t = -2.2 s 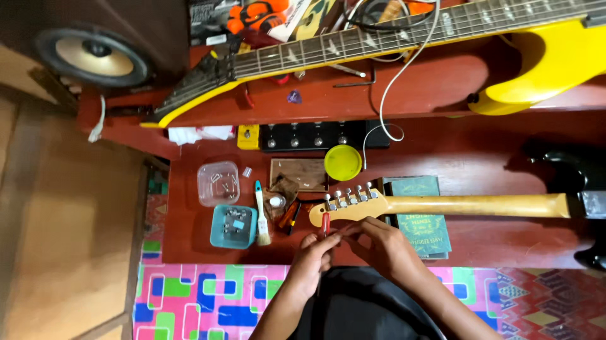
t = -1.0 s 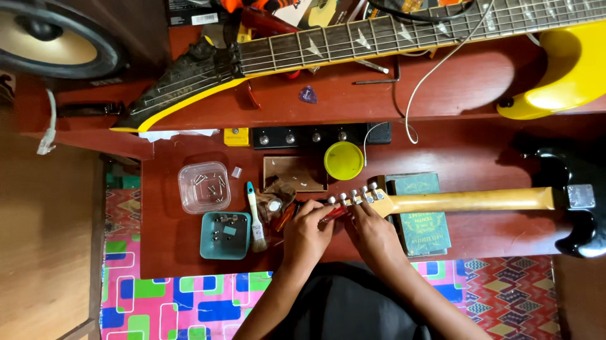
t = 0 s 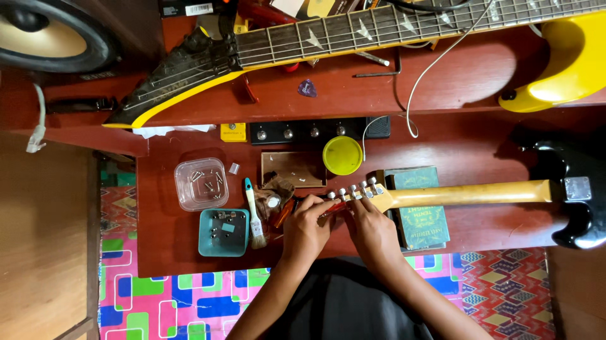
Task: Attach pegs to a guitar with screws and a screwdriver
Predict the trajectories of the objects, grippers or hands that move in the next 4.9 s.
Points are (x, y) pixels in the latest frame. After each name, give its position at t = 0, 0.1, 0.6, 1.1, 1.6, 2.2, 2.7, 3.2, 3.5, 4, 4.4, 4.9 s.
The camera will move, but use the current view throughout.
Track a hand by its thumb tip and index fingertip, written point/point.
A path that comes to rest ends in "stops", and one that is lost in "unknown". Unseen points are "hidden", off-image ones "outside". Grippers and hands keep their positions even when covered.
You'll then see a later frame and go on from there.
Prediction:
red-handled screwdriver: (331, 211) (332, 211) (331, 211) (332, 210) (331, 214) (333, 215) (335, 210) (342, 212) (359, 205) (381, 209) stops
right hand: (347, 216)/(351, 211) (347, 218)/(351, 212) (347, 217)/(350, 212) (346, 218)/(353, 211) (349, 214)/(351, 213) (350, 216)/(350, 217) (348, 221)/(345, 218) (340, 209)/(343, 211) (360, 201)/(359, 199) (396, 210)/(401, 200) stops

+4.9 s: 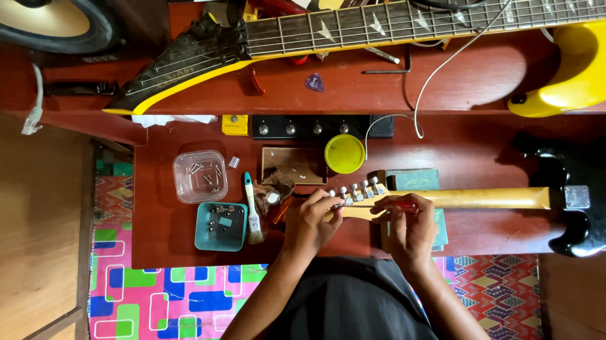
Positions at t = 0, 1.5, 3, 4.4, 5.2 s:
red-handled screwdriver: (384, 207) (365, 219) (377, 206) (375, 205) (368, 205)
left hand: (341, 210)/(343, 206) (376, 223)/(378, 206) (370, 212)/(375, 199) (364, 212)/(376, 206) (368, 208)/(378, 203)
right hand: (399, 209)/(402, 198) (364, 213)/(368, 215) (392, 212)/(386, 213) (381, 212)/(390, 208) (378, 220)/(384, 208)

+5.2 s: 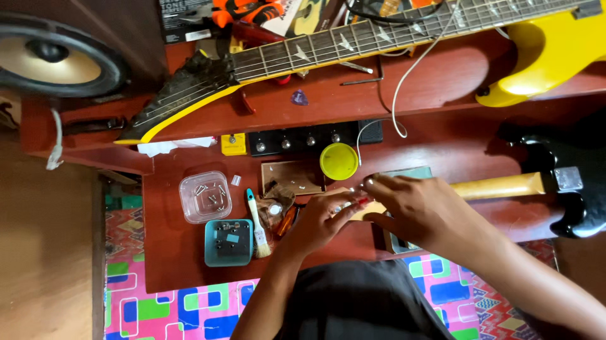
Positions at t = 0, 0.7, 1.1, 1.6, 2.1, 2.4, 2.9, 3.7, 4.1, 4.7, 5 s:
red-handled screwdriver: (360, 202) (365, 204) (366, 212) (379, 212) (374, 211) (376, 205) (363, 218) (169, 251) (148, 255) (251, 238) (312, 199)
chrome tuning peg: hidden hidden hidden hidden hidden hidden hidden hidden hidden (296, 265) (326, 220)
left hand: (360, 206)/(370, 201) (366, 213)/(370, 199) (364, 214)/(375, 207) (370, 211)/(379, 202) (377, 215)/(370, 204) (376, 214)/(376, 200) (369, 221)/(379, 220) (167, 256)/(195, 252) (153, 265)/(177, 252) (280, 261)/(281, 258) (324, 215)/(319, 213)
right hand: (370, 215)/(374, 203) (374, 204)/(382, 203) (373, 217)/(376, 213) (381, 214)/(385, 208) (381, 217)/(373, 204) (375, 214)/(380, 196) (373, 232)/(377, 216) (233, 231)/(232, 240) (223, 237)/(226, 239) (291, 271)/(288, 266) (327, 238)/(323, 224)

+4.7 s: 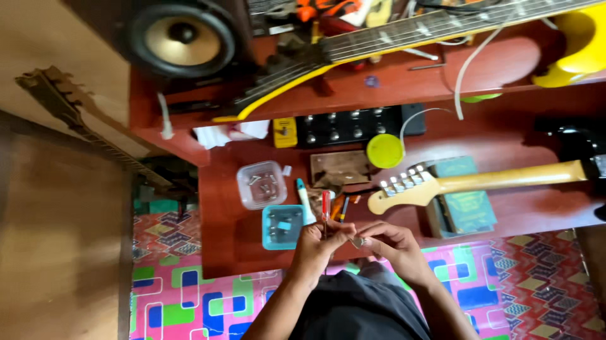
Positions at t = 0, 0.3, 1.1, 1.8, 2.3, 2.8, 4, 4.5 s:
red-handled screwdriver: (326, 210) (377, 175) (366, 180) (247, 239) (255, 235) (244, 238) (373, 197) (371, 196)
chrome tuning peg: (359, 242) (385, 200) (376, 191) stops
left hand: (357, 229)/(355, 228) (390, 189)/(384, 189) (380, 184)/(373, 194) (262, 242)/(263, 244) (274, 241)/(275, 237) (263, 243)/(257, 230) (378, 202)/(376, 199) (378, 200)/(377, 193)
right hand: (364, 241)/(360, 237) (395, 210)/(389, 198) (395, 208)/(394, 203) (302, 223)/(302, 228) (304, 225)/(302, 229) (300, 227)/(298, 228) (388, 204)/(387, 202) (386, 198)/(387, 200)

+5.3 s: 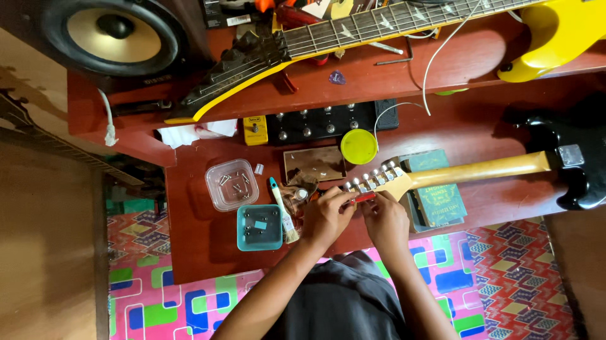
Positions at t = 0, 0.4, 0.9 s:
red-handled screwdriver: (360, 198) (358, 203) (369, 207)

